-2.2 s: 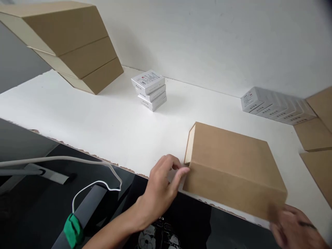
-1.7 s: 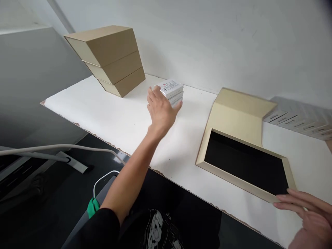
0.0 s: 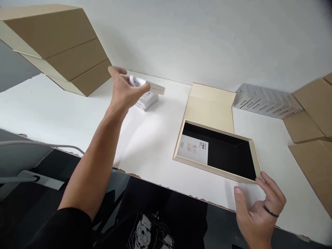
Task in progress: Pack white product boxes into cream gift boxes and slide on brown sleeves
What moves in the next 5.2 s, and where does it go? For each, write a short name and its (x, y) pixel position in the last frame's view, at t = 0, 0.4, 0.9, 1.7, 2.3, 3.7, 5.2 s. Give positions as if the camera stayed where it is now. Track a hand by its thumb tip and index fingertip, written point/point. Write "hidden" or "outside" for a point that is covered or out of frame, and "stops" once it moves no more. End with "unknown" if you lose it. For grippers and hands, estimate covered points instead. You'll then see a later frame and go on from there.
white product box: (145, 85) (228, 135) (205, 140) (196, 151) stops
white product box: (146, 99) (146, 99) (146, 99) (146, 99) (146, 99) (220, 149) (235, 164)
white product box: (148, 105) (148, 105) (148, 105) (148, 105) (148, 105) (148, 105) (195, 120)
left hand: (149, 88)/(130, 73) (232, 158)/(242, 121) (216, 132)/(230, 133) (215, 148)/(211, 145) (201, 129)/(201, 114) (230, 139)/(207, 136) (203, 93)/(209, 109)

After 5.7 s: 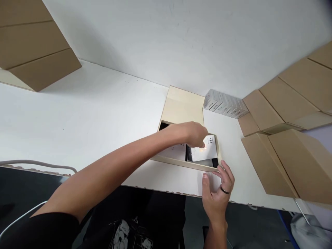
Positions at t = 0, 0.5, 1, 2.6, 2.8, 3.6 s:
brown and cream hinged gift box: (187, 144) (187, 144) (187, 144) (186, 140) (186, 139) (188, 137)
left hand: (205, 146)/(201, 143) (194, 169)/(194, 145) (177, 170)/(182, 143) (153, 155)/(161, 146) (151, 153)/(161, 143) (153, 166)/(156, 143)
right hand: (204, 175)/(217, 166) (204, 175)/(217, 165) (196, 169)/(193, 153) unknown

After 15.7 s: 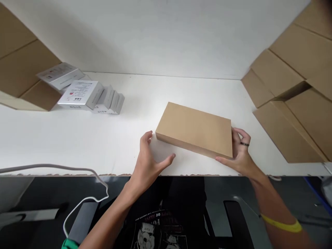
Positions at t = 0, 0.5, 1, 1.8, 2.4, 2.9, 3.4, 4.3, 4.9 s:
brown and cream hinged gift box: (195, 130) (187, 127) (187, 129) (180, 116) (180, 113) (191, 137) (181, 139) stops
left hand: (171, 153)/(153, 133) (157, 148)/(152, 145) (156, 148)/(153, 150) (194, 224)/(195, 226) (158, 135)/(155, 137) (161, 159)/(157, 162) (134, 158)/(144, 156) (183, 156)/(179, 134) (187, 158)/(180, 136)
right hand: (216, 158)/(234, 130) (211, 148)/(219, 131) (209, 147)/(223, 146) (224, 123)/(224, 117) (200, 130)/(215, 118) (210, 158)/(227, 157) (272, 170)/(243, 139) (202, 162)/(209, 141) (205, 159)/(202, 140)

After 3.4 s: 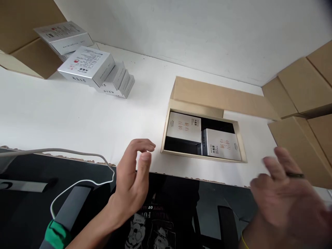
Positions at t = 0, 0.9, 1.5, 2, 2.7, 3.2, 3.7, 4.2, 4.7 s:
white product box: (222, 145) (217, 143) (221, 145) (223, 150) (213, 152) (217, 152) (213, 152) stops
left hand: (144, 152)/(156, 152) (193, 157)/(191, 132) (197, 160)/(192, 135) (197, 164)/(191, 140) (198, 171)/(192, 136) (198, 171)/(196, 123) (199, 172)/(195, 130) (200, 172)/(194, 135) (198, 171)/(193, 138)
right hand: (305, 196)/(266, 152) (214, 168)/(223, 147) (219, 166)/(214, 144) (215, 159)/(218, 146) (214, 164)/(205, 147) (229, 152)/(238, 134) (209, 171)/(203, 138) (212, 182)/(196, 142) (212, 172)/(200, 152)

